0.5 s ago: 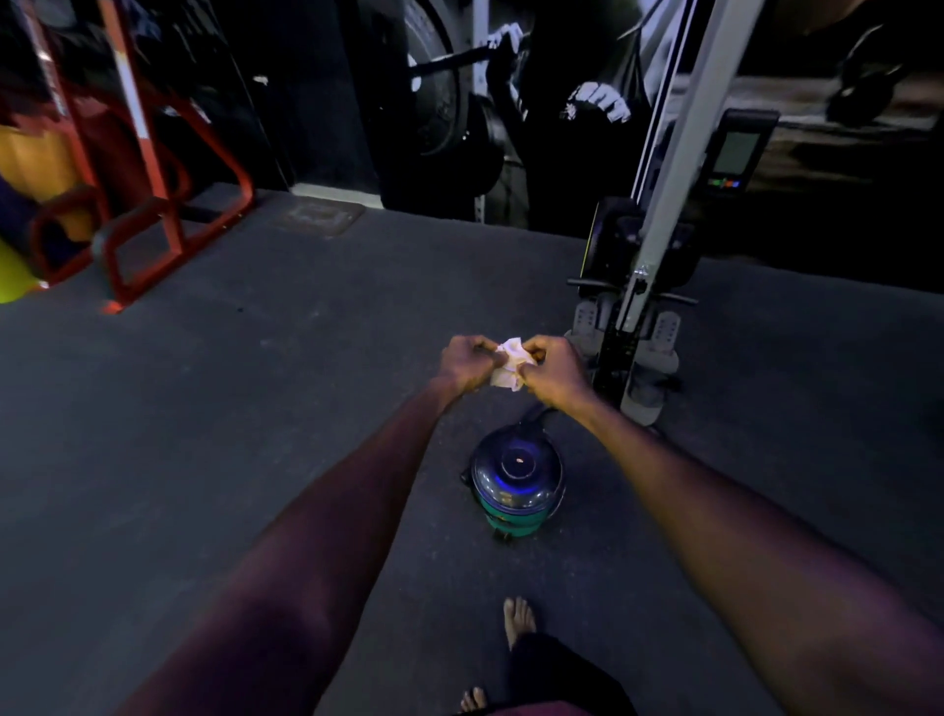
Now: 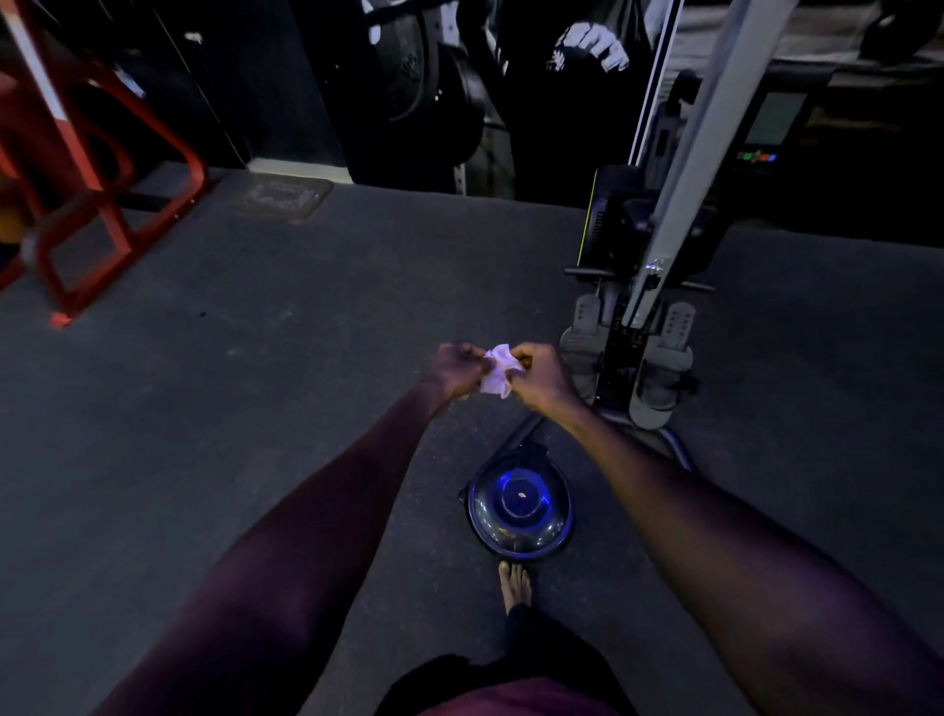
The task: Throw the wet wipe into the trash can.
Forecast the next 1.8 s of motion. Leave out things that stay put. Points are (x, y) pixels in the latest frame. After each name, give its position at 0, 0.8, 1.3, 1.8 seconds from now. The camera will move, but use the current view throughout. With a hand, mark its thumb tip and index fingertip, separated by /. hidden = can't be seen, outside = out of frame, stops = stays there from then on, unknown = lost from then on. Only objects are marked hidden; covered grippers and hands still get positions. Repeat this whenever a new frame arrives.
crumpled white wet wipe: (500, 371) (487, 371) (493, 401) (502, 468)
left hand: (488, 363)/(490, 365) (475, 366)/(473, 368) (480, 397)/(478, 394) (484, 476)/(485, 467)
right hand: (507, 382)/(509, 380) (501, 376)/(495, 373) (502, 410)/(495, 400) (512, 476)/(517, 470)

